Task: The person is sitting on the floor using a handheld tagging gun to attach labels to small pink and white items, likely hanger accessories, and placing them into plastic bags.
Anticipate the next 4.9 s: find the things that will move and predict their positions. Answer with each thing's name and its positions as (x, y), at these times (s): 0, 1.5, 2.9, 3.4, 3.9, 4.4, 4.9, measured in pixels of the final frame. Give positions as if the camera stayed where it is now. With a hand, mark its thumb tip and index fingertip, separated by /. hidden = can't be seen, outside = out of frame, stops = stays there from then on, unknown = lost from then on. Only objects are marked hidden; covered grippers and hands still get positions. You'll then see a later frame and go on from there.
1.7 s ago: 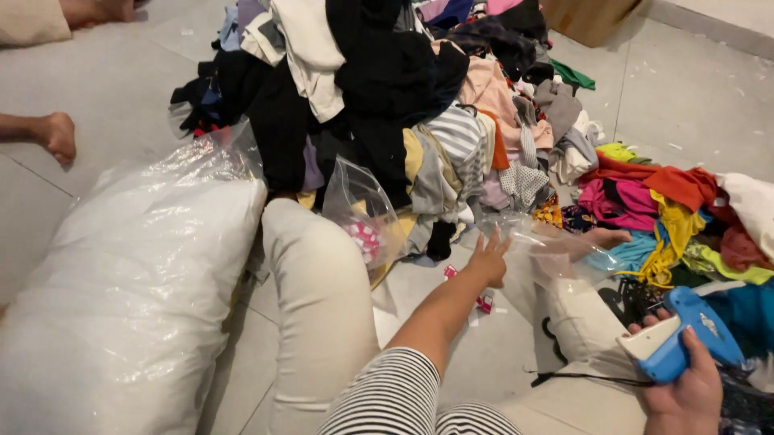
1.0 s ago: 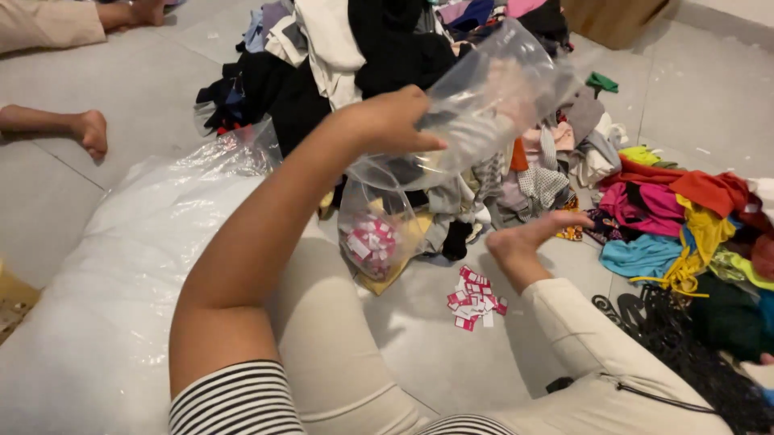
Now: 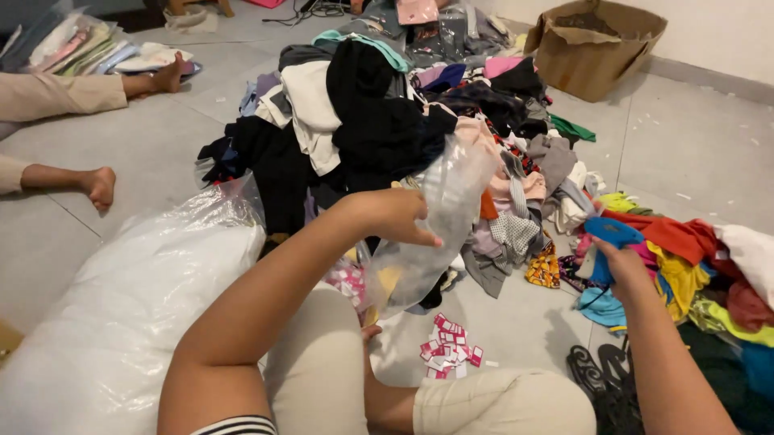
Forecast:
blue tagging gun: (608, 242) (507, 351) (478, 350) (456, 361) (461, 360) (460, 352) (473, 360)
clear plastic bag with orange contents: (433, 217) (545, 300) stops
left hand: (435, 243)/(415, 223) (419, 386)/(446, 348) unknown
right hand: (598, 242)/(597, 248) (500, 345)/(498, 345) (469, 355)/(469, 361) (350, 318)/(357, 314) (349, 331)/(357, 327) (454, 369)/(463, 364) (465, 378)/(484, 374)

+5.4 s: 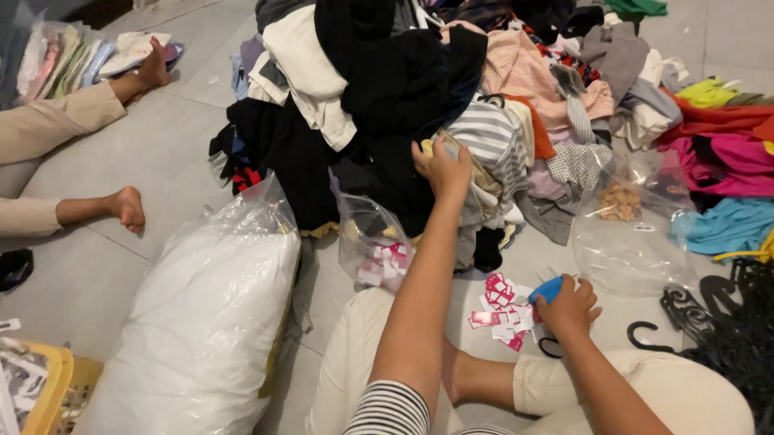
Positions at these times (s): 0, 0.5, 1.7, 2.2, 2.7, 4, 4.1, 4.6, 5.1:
blue tagging gun: (548, 292) (553, 290) (563, 315) (563, 315) (563, 315) (528, 292) (528, 292) (532, 291) (553, 318)
black garment: (399, 87) (435, 55) hidden hidden hidden hidden hidden hidden hidden
clear bag of pink and white tags: (376, 249) (376, 249) (376, 249) (376, 249) (376, 249) (376, 249) (376, 249) (341, 236) (378, 263)
left hand: (467, 147)/(446, 136) (389, 57)/(395, 46) unknown
right hand: (539, 296)/(567, 276) (555, 315)/(571, 290) unknown

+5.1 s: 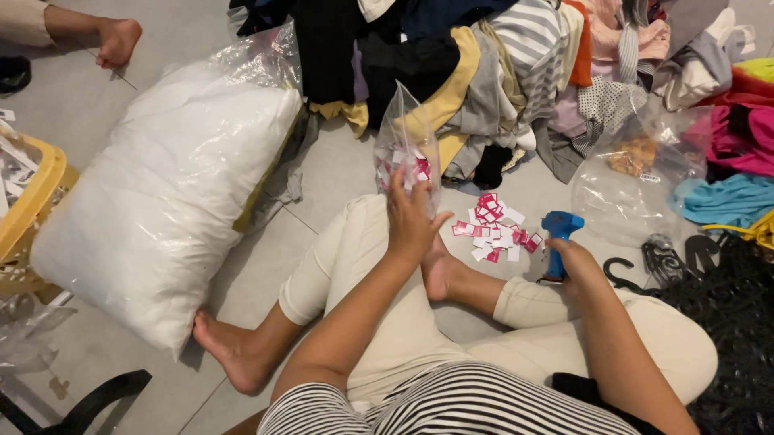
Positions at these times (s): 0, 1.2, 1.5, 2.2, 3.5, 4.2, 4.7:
blue tagging gun: (560, 230) (550, 217) (555, 217) (549, 216) (523, 232) (530, 228) (529, 228)
left hand: (452, 212)/(429, 187) (492, 260)/(481, 226) (502, 267)/(491, 227) (496, 230)/(501, 210) (492, 242)/(489, 245) (487, 265)/(485, 259) (487, 263)/(487, 255)
right hand: (546, 236)/(559, 241) (530, 236)/(536, 241) (532, 236)/(539, 243) (527, 236)/(536, 240) (510, 254)/(520, 253) (518, 252)/(527, 247) (515, 250)/(526, 246)

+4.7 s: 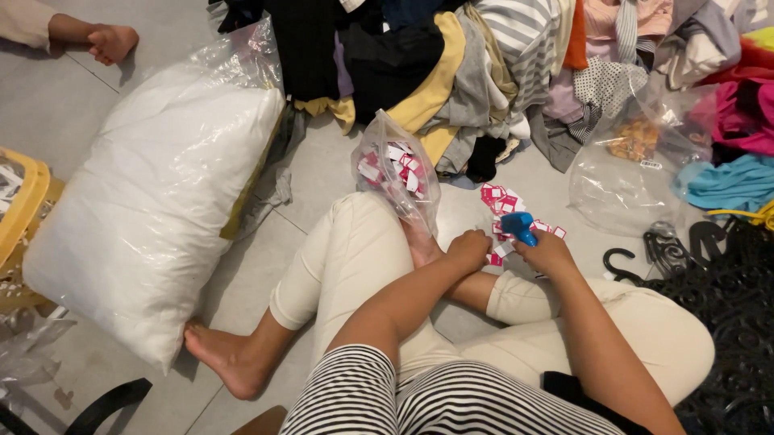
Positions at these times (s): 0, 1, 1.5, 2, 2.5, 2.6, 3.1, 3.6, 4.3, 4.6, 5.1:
blue tagging gun: (518, 227) (515, 226) (516, 228) (507, 231) (500, 231) (498, 231) (489, 225) (486, 229) (556, 236) (544, 233) (544, 234)
small pink and white tag: (493, 259) (488, 233) (481, 237) (483, 241) (482, 243) (480, 244) (482, 245) (479, 246) (489, 227) (417, 168) (395, 163)
left hand: (485, 259)/(485, 250) (484, 239)/(480, 236) (477, 238)/(474, 237) (475, 244)/(469, 240) (476, 242)/(467, 239) (476, 240)/(465, 240) (475, 239)/(476, 247) (479, 243)/(478, 250) (485, 232)/(488, 231) (415, 168)/(427, 164) (396, 165)/(382, 155)
right hand: (514, 245)/(526, 240) (515, 239)/(525, 235) (512, 242)/(527, 231) (507, 247)/(520, 236) (504, 249)/(516, 234) (501, 248)/(513, 233) (498, 240)/(504, 231) (498, 242)/(502, 234) (542, 245)/(555, 248) (527, 240)/(545, 242) (526, 239)/(547, 241)

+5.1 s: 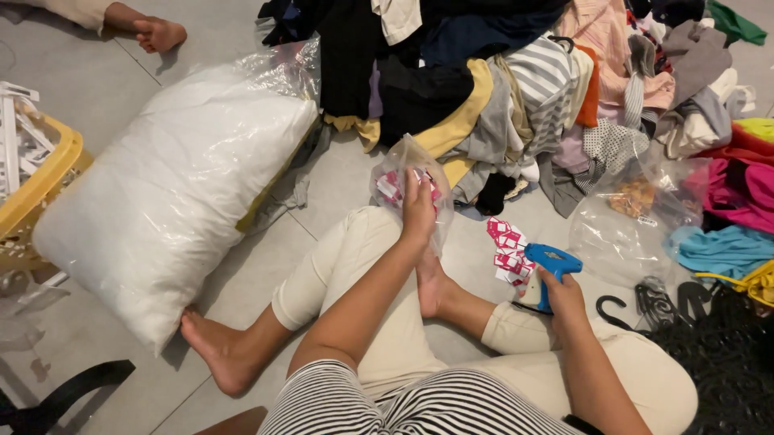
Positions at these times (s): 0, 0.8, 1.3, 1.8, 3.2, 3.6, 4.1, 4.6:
small pink and white tag: hidden hidden hidden hidden (495, 270) (496, 268) (499, 272) (491, 245)
left hand: (424, 178)/(409, 168) (487, 279)/(505, 251) (490, 273)/(492, 261) (492, 268)/(495, 265) (486, 268)/(486, 259) (488, 271)/(490, 265) (499, 279)/(494, 279) (496, 252)/(494, 237)
right hand: (536, 265)/(553, 271) (553, 258)/(568, 265) (553, 254)/(568, 262) (545, 253)/(563, 262) (543, 254)/(562, 263) (544, 254)/(563, 263) (545, 255)/(562, 263) (533, 256)/(545, 257)

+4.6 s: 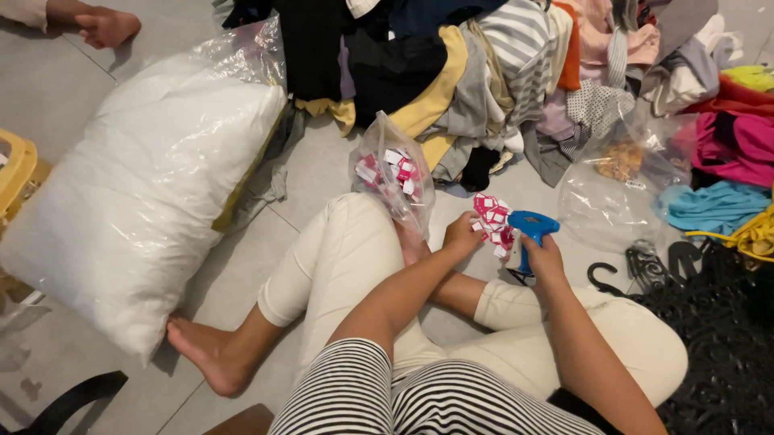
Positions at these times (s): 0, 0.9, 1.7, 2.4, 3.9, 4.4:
blue tagging gun: (531, 228) (499, 238) (495, 237) (475, 230) (523, 235) (563, 243)
small pink and white tag: (476, 225) (473, 241) (474, 243) (467, 244) (384, 154) hidden
left hand: (482, 231)/(479, 217) (467, 240)/(463, 238) (467, 240)/(462, 240) (468, 241)/(461, 243) (383, 158)/(386, 158) (427, 156)/(431, 138)
right hand: (517, 234)/(530, 233) (497, 252)/(508, 245) (495, 255)/(507, 241) (484, 248)/(488, 237) (510, 246)/(526, 247) (550, 231)/(555, 243)

